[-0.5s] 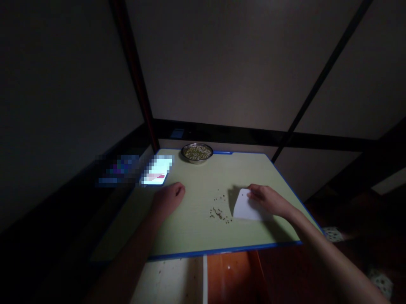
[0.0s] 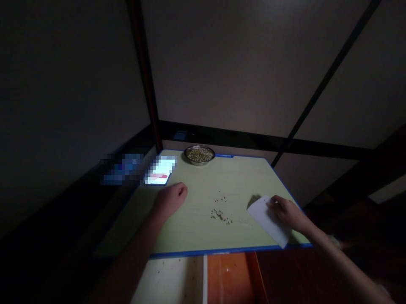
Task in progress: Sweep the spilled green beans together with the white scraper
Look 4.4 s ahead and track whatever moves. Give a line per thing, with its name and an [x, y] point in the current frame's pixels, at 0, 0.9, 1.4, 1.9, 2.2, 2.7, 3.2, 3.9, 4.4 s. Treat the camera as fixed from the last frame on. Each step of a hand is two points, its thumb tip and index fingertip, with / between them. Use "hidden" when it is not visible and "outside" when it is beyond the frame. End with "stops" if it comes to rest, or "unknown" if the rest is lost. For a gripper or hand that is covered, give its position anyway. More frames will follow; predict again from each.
white plastic scraper: [269, 220] [237, 208] [227, 219] [219, 205] [228, 194] [262, 218] [247, 219] [241, 216] [224, 203]
spilled green beans: [220, 215] [220, 215] [215, 211] [213, 208] [212, 205] stops
left hand: [186, 190]/[185, 195] [185, 189]/[185, 194] [185, 190]/[185, 195] [184, 190]/[184, 195] [184, 190]/[184, 195] [185, 189]/[184, 194] [184, 187]/[184, 191] [179, 190]/[180, 195] [178, 192]/[179, 197]
right hand: [269, 205]/[272, 209] [242, 202]/[241, 206] [228, 211]/[229, 217] [221, 198]/[221, 201] [233, 185]/[233, 189] [264, 202]/[265, 206] [255, 207]/[254, 208] [248, 202]/[248, 204] [228, 194]/[226, 197]

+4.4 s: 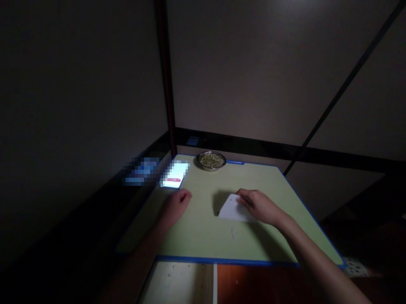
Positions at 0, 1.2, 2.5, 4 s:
white plastic scraper: [236, 209] [264, 224] [237, 225] [191, 229]
left hand: [191, 195]/[191, 200] [189, 194]/[190, 198] [186, 193]/[187, 197] [178, 214]/[183, 205]
right hand: [240, 201]/[238, 204] [263, 204]/[264, 209] [242, 209]/[243, 211] [189, 211]/[195, 208]

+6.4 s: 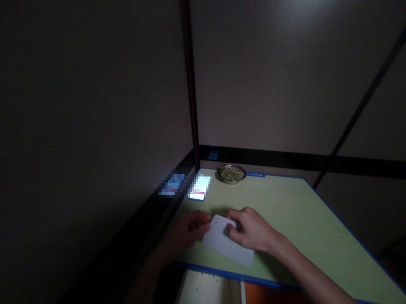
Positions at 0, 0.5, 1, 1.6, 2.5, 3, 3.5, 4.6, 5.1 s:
white plastic scraper: [227, 240] [216, 209] [217, 207] [234, 208] [245, 209] [256, 210] [246, 187] [239, 205] [242, 224]
spilled green beans: [251, 214] [251, 214] [251, 214] [251, 214] [256, 215] [263, 216] [269, 221] stops
left hand: [209, 225]/[210, 221] [211, 212]/[208, 205] [213, 209]/[212, 202] [234, 206]/[235, 202] [246, 207]/[245, 200] [258, 209]/[255, 203] [241, 186]/[243, 182] [236, 196]/[236, 194] [238, 213]/[239, 211]
right hand: [229, 228]/[227, 228] [284, 228]/[280, 224] [304, 242]/[300, 242] stops

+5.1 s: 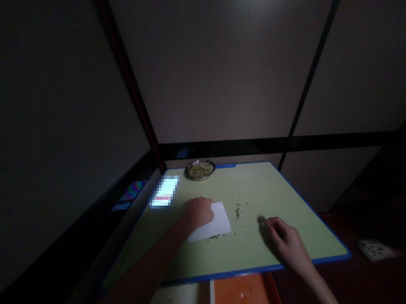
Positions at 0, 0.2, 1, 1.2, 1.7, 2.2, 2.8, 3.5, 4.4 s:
left hand: [207, 212]/[210, 210] [205, 210]/[209, 208] [207, 214]/[207, 218] [206, 215]/[206, 220] [205, 216]/[205, 221] [204, 215]/[205, 221] [202, 217]/[201, 223] [200, 219]/[200, 224] [212, 213]/[212, 217]

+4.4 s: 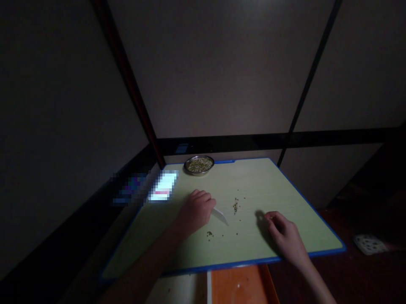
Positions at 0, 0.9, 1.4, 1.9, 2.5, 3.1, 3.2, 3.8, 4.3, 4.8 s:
white plastic scraper: [218, 215] [245, 212] [246, 219] [265, 228] [247, 248] [227, 235] [225, 235] [226, 224] [185, 226] [190, 241]
left hand: [210, 207]/[210, 211] [234, 208]/[243, 206] [218, 203]/[222, 195] [179, 207]/[181, 204] [177, 208]/[180, 205] [174, 207]/[178, 204] [174, 207]/[178, 204] [172, 205]/[175, 202] [168, 204]/[170, 204] [169, 204]/[171, 204]
right hand: [267, 220]/[265, 221] [255, 214]/[254, 209] [252, 214]/[248, 208] [269, 219]/[268, 211] [253, 237]/[256, 230] [233, 225]/[237, 220] [231, 225]/[235, 219] [228, 216]/[228, 217] [200, 218]/[192, 216] [197, 227]/[192, 228]

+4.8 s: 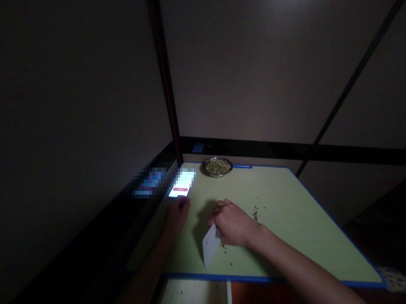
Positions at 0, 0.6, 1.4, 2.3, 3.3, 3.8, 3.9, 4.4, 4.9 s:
white plastic scraper: [211, 243] [228, 247] [253, 227] [248, 240] [256, 250] [258, 253] [259, 254] [294, 221] [287, 208]
right hand: [218, 230]/[213, 231] [228, 231]/[227, 234] [255, 222]/[259, 219] [245, 233]/[246, 228] [251, 242]/[251, 236] [252, 244]/[252, 237] [253, 244]/[252, 238] [292, 210]/[298, 210] [289, 198]/[290, 198]

